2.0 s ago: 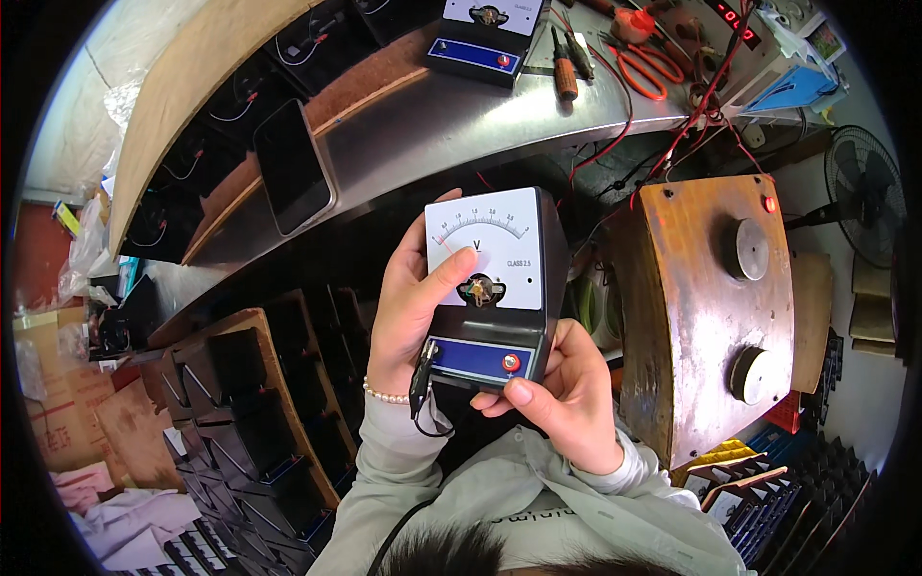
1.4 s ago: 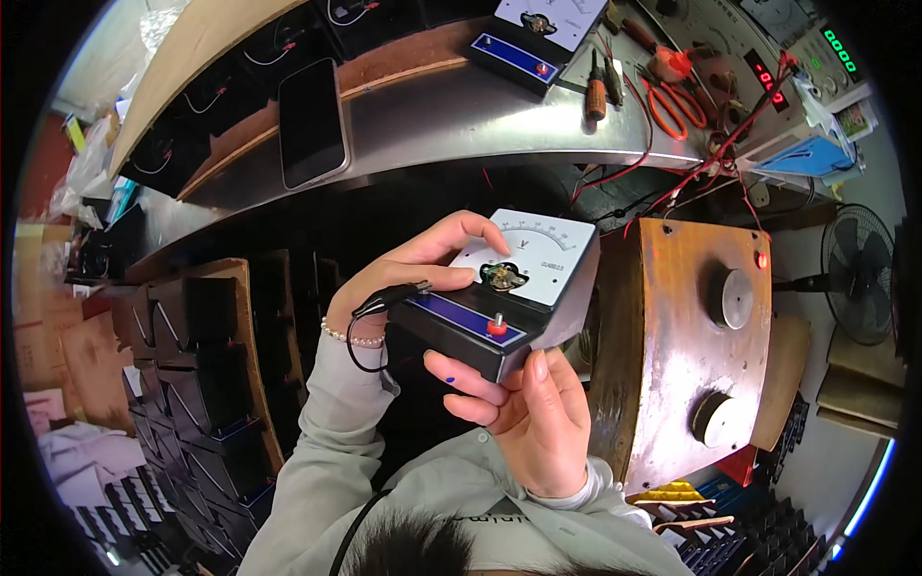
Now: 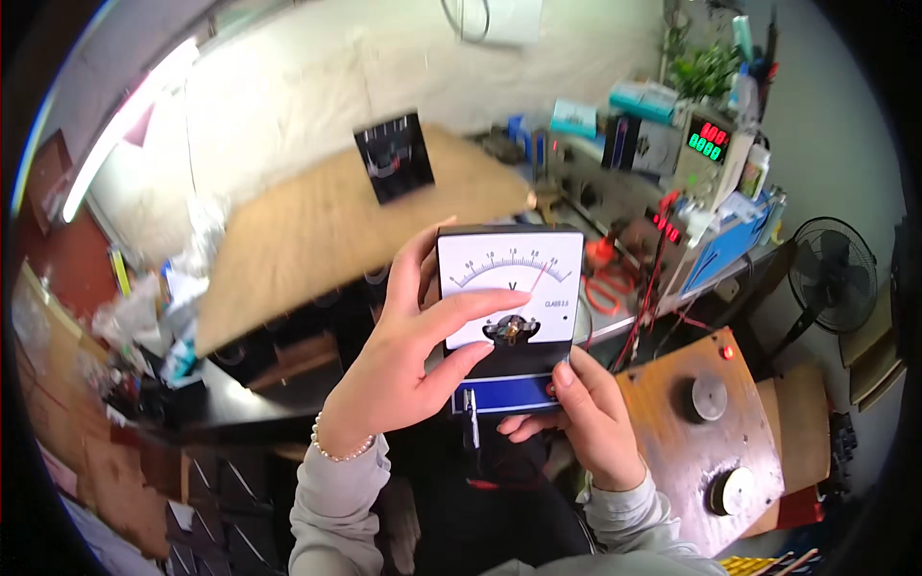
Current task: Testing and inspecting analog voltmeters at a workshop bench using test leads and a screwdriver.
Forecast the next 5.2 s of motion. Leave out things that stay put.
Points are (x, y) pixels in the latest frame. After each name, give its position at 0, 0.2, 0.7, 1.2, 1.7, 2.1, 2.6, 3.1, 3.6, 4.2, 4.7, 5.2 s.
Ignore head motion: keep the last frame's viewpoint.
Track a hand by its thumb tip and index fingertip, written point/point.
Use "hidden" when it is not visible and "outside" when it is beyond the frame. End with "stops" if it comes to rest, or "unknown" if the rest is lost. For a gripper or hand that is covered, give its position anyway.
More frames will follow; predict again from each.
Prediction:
black analog voltmeter with white dial: (510, 320) (513, 200) (499, 149) (503, 158) (494, 169) (472, 318) (499, 374) (500, 375) (496, 380) (488, 384) (489, 389) (468, 377)
black alligator clip test lead: (471, 426) (460, 354) (439, 329) (443, 327) (435, 335) (384, 416) (421, 429) (418, 429) (413, 425) (410, 429) (440, 450) hidden
left hand: (474, 344)/(521, 303) (465, 240)/(542, 175) (446, 190)/(532, 112) (446, 195)/(517, 110) (451, 199)/outside (420, 257)/(429, 196) (492, 324)/(480, 287) (496, 331)/(486, 297) (482, 334)/(483, 308) (442, 336)/(469, 313) (487, 360)/(451, 300) (488, 430)/(417, 328)
right hand: (561, 364)/(524, 356) (582, 295)/(544, 250) (575, 270)/(554, 200) (578, 280)/(554, 209) (567, 289)/(544, 222) (493, 435)/(488, 371) (503, 456)/(492, 401) unknown

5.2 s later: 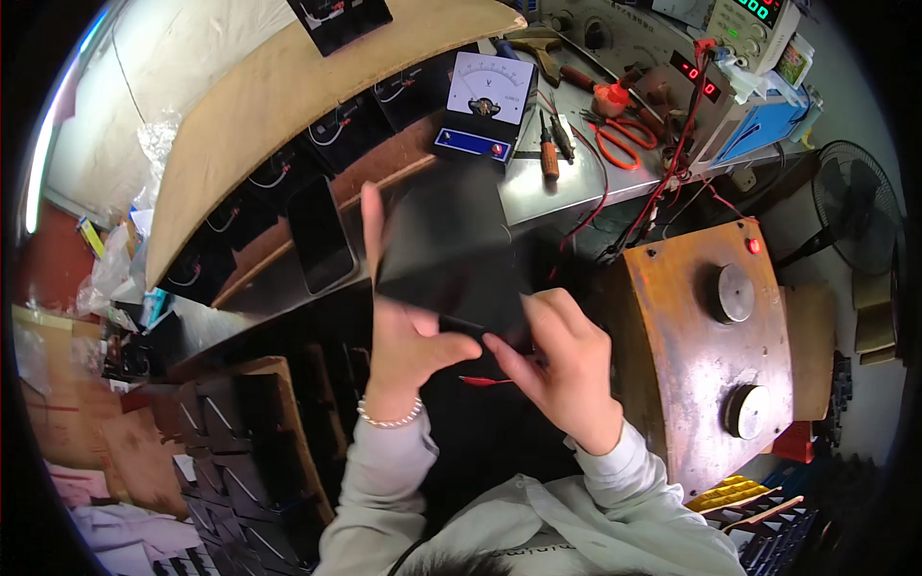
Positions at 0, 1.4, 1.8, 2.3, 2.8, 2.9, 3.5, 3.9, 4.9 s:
black analog voltmeter with white dial: (449, 253) (460, 301) (460, 303) (452, 306) (453, 305) (454, 304) (415, 318) (407, 326) (438, 326)
metal tweezers: hidden (526, 155) (526, 155) (526, 155) (526, 155) (526, 155) (526, 155) (549, 186) (627, 322)
left hand: (476, 332)/(379, 195) (383, 371)/(407, 300) (383, 369)/(409, 300) (376, 368)/(402, 301) (369, 358)/(401, 298) (366, 357)/(401, 297) (345, 377)/(349, 324) (344, 396)/(348, 331) (362, 390)/(372, 347)
right hand: (504, 347)/(502, 301) (505, 376)/(501, 348) (505, 380)/(500, 350) (499, 381)/(494, 351) (490, 381)/(483, 350) (489, 381)/(484, 349) (536, 215)/(532, 194) (552, 171)/(537, 148) (650, 315)/(653, 271)

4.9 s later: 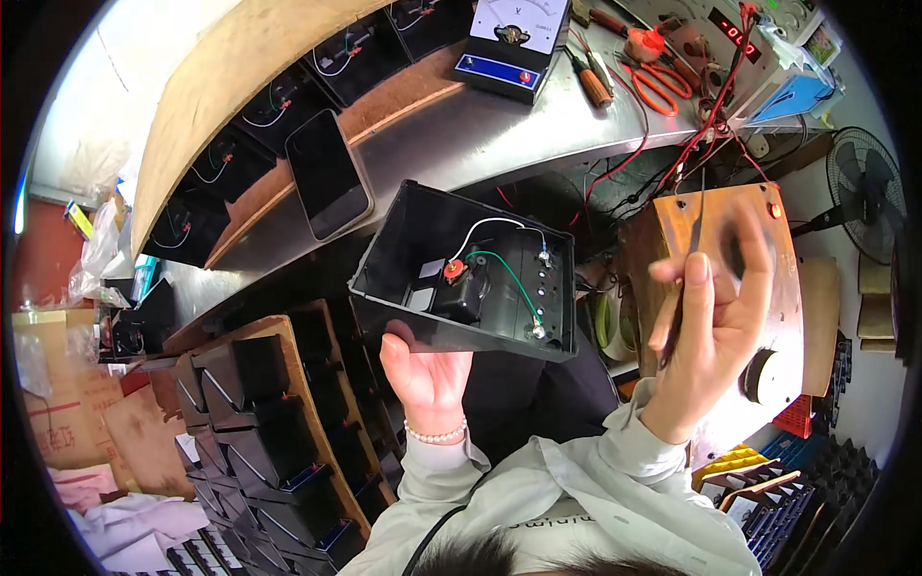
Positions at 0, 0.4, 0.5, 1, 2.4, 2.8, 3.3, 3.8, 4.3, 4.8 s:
black analog voltmeter with white dial: (467, 274) (480, 277) (483, 277) (478, 283) (478, 278) (480, 277) (479, 278) (482, 281) (522, 278) (529, 283)
metal tweezers: (687, 274) (695, 320) (681, 355) (608, 365) (588, 349) (589, 346) (584, 342) (628, 321) (655, 289) (650, 287)
left hand: (379, 352)/(389, 301) (396, 356)/(403, 291) (395, 370)/(402, 308) (405, 368)/(409, 330) (396, 363)/(410, 326) (378, 384)/(403, 300) (379, 383)/(401, 303) (384, 384)/(400, 307) (421, 354)/(447, 286) (434, 385)/(456, 304)
right hand: (709, 268)/(708, 221) (706, 333)/(684, 279) (670, 360)/(664, 308) (550, 342)/(561, 315) (551, 330)/(546, 304) (550, 329)/(546, 303) (546, 331)/(541, 306) (619, 328)/(613, 302) (686, 289)/(660, 266) (681, 285)/(655, 267)

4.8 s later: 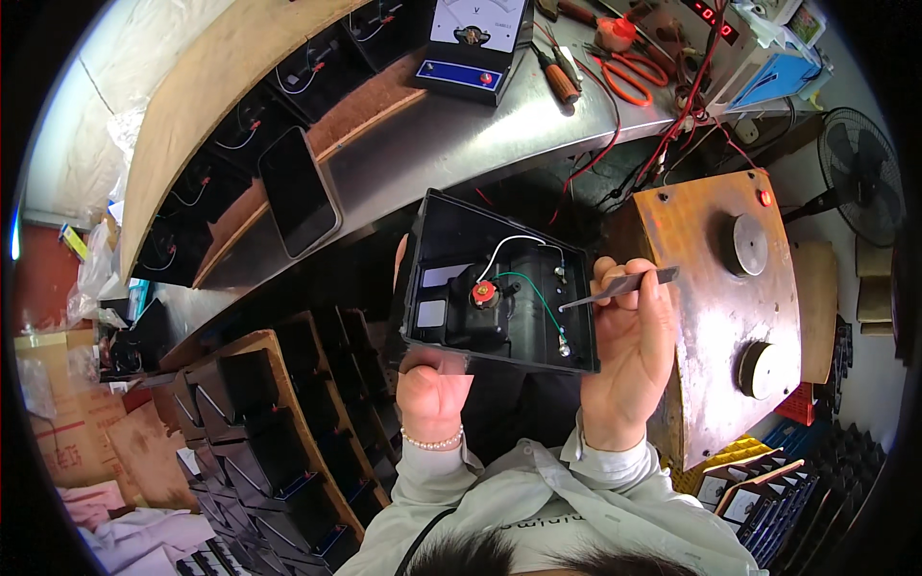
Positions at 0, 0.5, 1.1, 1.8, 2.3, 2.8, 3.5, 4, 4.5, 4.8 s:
black analog voltmeter with white dial: (496, 288) (438, 260) (436, 165) (439, 165) (445, 168) (445, 169) (432, 175) (432, 172) (419, 172) (423, 173)
metal tweezers: (622, 288) (581, 265) (519, 241) (536, 236) (537, 241) (537, 242) (522, 251) (522, 251) (512, 257) (514, 255)
black alligator clip test lead: hidden hidden (446, 269) (455, 264) (454, 266) (454, 266) (435, 275) (434, 272) (416, 271) (420, 272)
left hand: (408, 393)/(426, 312) (441, 338)/(319, 226) (445, 131)/(335, 109) (438, 201)/(382, 127) (463, 193)/(374, 120) (462, 185)/(375, 120) (431, 156)/(360, 122) (432, 163)/(358, 118) (390, 169)/(320, 127) (336, 176)/(320, 123)
right hand: (660, 283)/(630, 265) (615, 259)/(587, 249) (520, 224)/(496, 247) (540, 215)/(518, 238) (541, 222)/(517, 243) (539, 224)/(514, 244) (524, 232)/(502, 256) (524, 232)/(501, 257) (512, 238)/(490, 262) (516, 234)/(490, 258)

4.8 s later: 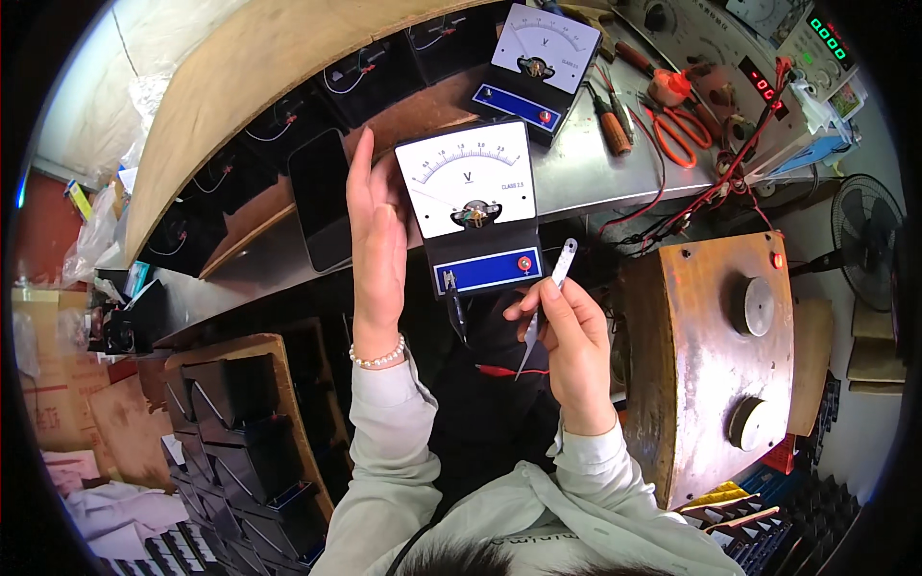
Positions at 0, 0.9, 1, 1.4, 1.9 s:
black analog voltmeter with white dial: (473, 209) (505, 218) (515, 215) (609, 187) hidden
metal tweezers: (547, 302) (582, 334) (596, 352) (649, 357) hidden
black alligator clip test lead: (457, 310) (475, 337) (469, 354) (520, 363) hidden
left hand: (387, 201)/(366, 132) (475, 237)/(364, 100) (475, 238)/(400, 102) (537, 210)/(610, 129) unknown
right hand: (553, 282)/(523, 302) (589, 311)/(554, 333) (602, 332)/(561, 356) (647, 351)/(600, 364) unknown

